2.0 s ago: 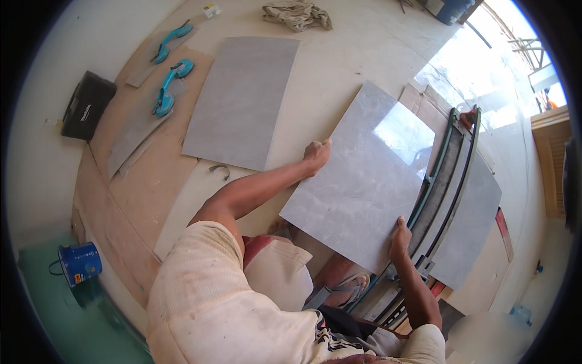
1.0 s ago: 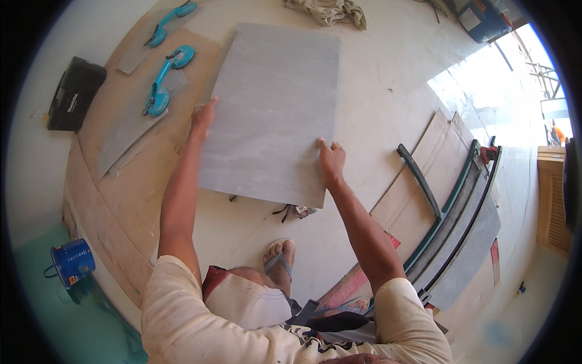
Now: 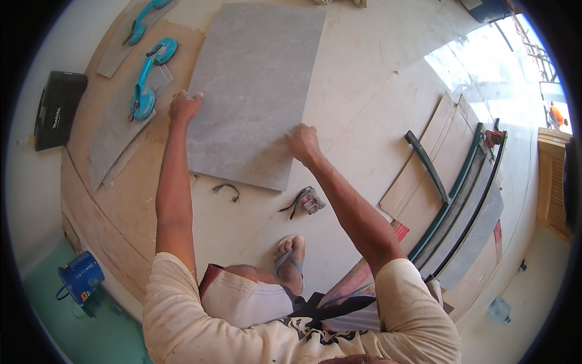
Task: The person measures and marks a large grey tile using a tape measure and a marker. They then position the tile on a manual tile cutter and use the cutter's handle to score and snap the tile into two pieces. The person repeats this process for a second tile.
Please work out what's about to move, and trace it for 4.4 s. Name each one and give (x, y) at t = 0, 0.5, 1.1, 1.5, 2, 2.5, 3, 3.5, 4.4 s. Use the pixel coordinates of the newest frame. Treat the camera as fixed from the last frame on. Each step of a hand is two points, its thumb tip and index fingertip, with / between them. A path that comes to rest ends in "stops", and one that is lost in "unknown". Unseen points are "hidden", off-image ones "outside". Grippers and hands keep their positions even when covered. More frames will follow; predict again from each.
large grey tile: (476, 237) (476, 237) (476, 237) (476, 237) (459, 226) (463, 232) (462, 231) (465, 239) (457, 234)
grey and red tape measure: (309, 202) (309, 202) (317, 201) (337, 195) (377, 205) stops
left hand: (199, 94)/(184, 95) (207, 102)/(191, 97) (314, 211)/(321, 193) (342, 194)/(336, 191) (372, 214)/(374, 194) (450, 233)/(450, 220) (467, 217)/(464, 207) (447, 212)/(448, 213) (435, 212)/(431, 212)
right hand: (289, 135)/(297, 134) (307, 144)/(311, 134) (404, 221)/(405, 210) (458, 255)/(457, 252) (436, 275)/(429, 272) (440, 278)/(430, 273) (439, 278)/(430, 272) (438, 280)/(433, 273) (430, 279)/(427, 271)

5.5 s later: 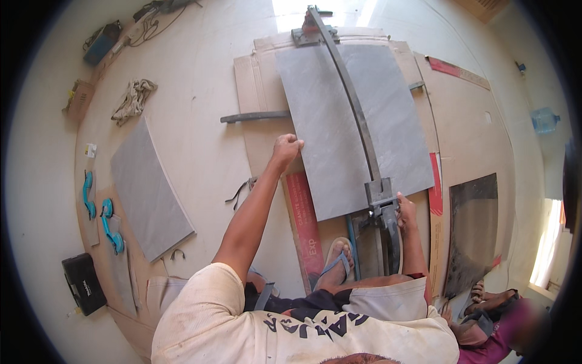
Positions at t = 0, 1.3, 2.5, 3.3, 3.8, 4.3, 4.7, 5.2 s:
large grey tile: (351, 127) (337, 135) (316, 134) (320, 135) (319, 134) (317, 132) (313, 137) (301, 143)
grey and red tape measure: (254, 184) (254, 184) (254, 184) (255, 187) (241, 193) (254, 149) (252, 143) (234, 153)
left hand: (303, 142)/(302, 145) (277, 143)/(277, 144) (256, 152)/(257, 152) (265, 194)/(260, 174) (242, 204)/(234, 189) (254, 148)/(258, 154) (255, 140)/(256, 147) (236, 150)/(236, 156)
right hand: (399, 193)/(395, 199) (413, 196)/(411, 202) (409, 193)/(406, 195) (402, 172)/(402, 170) (402, 171)/(400, 171) (400, 171)/(400, 171) (398, 171)/(400, 171) (387, 174)/(387, 172)

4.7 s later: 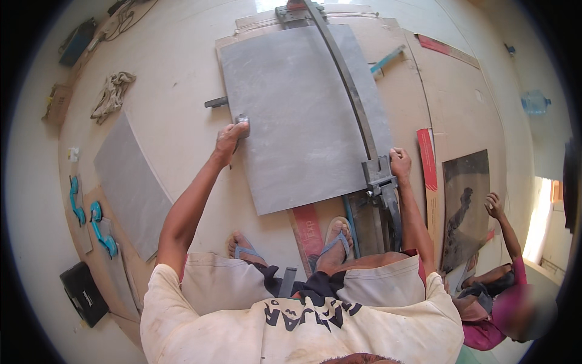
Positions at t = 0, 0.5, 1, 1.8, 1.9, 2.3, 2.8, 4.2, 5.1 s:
large grey tile: (305, 116) (292, 123) (291, 123) (285, 125) (285, 125) (285, 125) (285, 125) (282, 118) (282, 124)
grey and red tape measure: (242, 126) (223, 138) (222, 140) (221, 159) (226, 165) (217, 154) (229, 176) (202, 133) (211, 143)
thin dark marker: hidden hidden hidden hidden (410, 206) (411, 148) (338, 170) (363, 108) (336, 82)
left hand: (245, 122)/(246, 129) (225, 134)/(225, 140) (224, 137)/(224, 142) (220, 163)/(226, 154) (223, 169)/(232, 159) (224, 150)/(222, 154) (241, 176)/(228, 175) (216, 128)/(211, 133) (217, 141)/(215, 144)
right hand: (392, 149)/(394, 149) (382, 152)/(381, 150) (380, 158)/(381, 156) (406, 206)/(407, 208) (417, 192)/(415, 192) (408, 147)/(404, 148) (338, 172)/(335, 168) (361, 106)/(361, 110) (368, 118)/(368, 125)

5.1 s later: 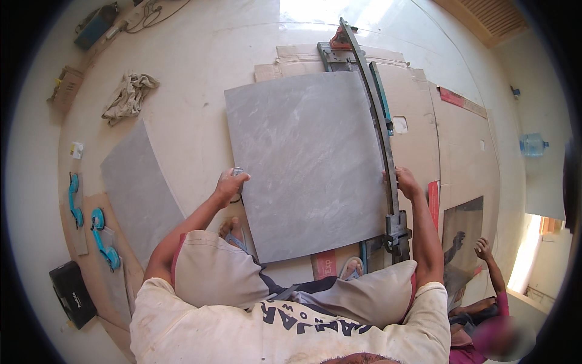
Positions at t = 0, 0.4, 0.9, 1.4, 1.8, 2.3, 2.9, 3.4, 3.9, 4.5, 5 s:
large grey tile: (307, 164) (296, 152) stops
grey and red tape measure: (237, 175) (254, 137) (275, 120) (223, 100) (220, 101) stops
thin dark marker: (370, 135) (360, 122) (304, 134) hidden hidden hidden (344, 81) (335, 81) stops
left hand: (248, 177)/(244, 179) (269, 147)/(253, 135) (285, 136)/(278, 120) (224, 102)/(223, 100) (221, 100)/(223, 102) (223, 98)/(223, 100) stops
right hand: (388, 169)/(387, 175) (360, 121)/(359, 121) (287, 113)/(289, 119) (351, 83)/(351, 88) (347, 81)/(348, 85) (343, 80)/(345, 83) (338, 81)/(343, 76) (335, 81)/(336, 75) stops

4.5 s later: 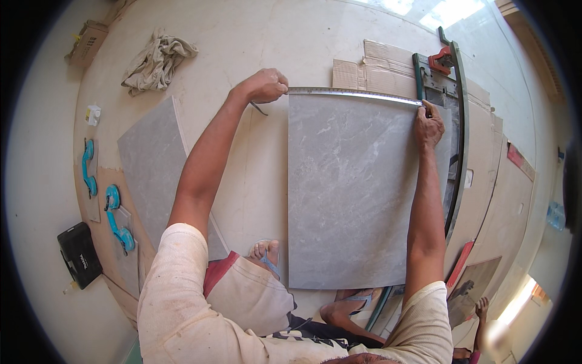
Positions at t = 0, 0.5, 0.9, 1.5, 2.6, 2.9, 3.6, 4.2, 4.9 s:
grey and red tape measure: (276, 89) (275, 89) (274, 88) (276, 89) (276, 91) (276, 90) (272, 90) (272, 90) (320, 92)
left hand: (284, 90)/(281, 92) (283, 90)/(280, 94) (281, 88)/(278, 91) (283, 88)/(280, 90) (282, 91)/(278, 94) (281, 89)/(277, 93) (279, 89)/(273, 93) (279, 88)/(275, 92) (331, 84)/(329, 91)

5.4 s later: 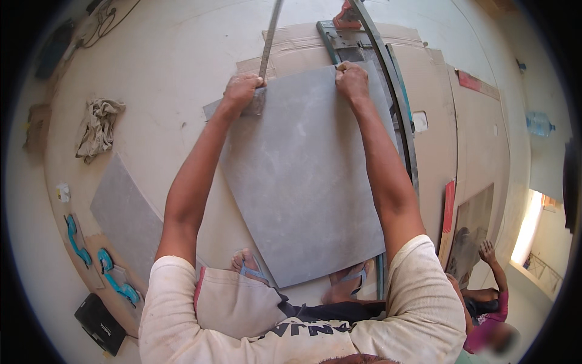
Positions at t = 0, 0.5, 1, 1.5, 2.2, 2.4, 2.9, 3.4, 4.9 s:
grey and red tape measure: (256, 100) (274, 105) (274, 102) (278, 105) (272, 109) stops
thin dark marker: (339, 68) (341, 75) (338, 69) (348, 76) (341, 76) (341, 74) (341, 75) (344, 78) (344, 82)
right hand: (340, 70)/(340, 68) (340, 76)/(341, 73) (340, 73)/(339, 70) (348, 76)/(347, 76) (339, 74)/(340, 73) (342, 75)/(342, 75) (341, 77)/(342, 76) (342, 76)/(343, 75) (341, 81)/(343, 82)

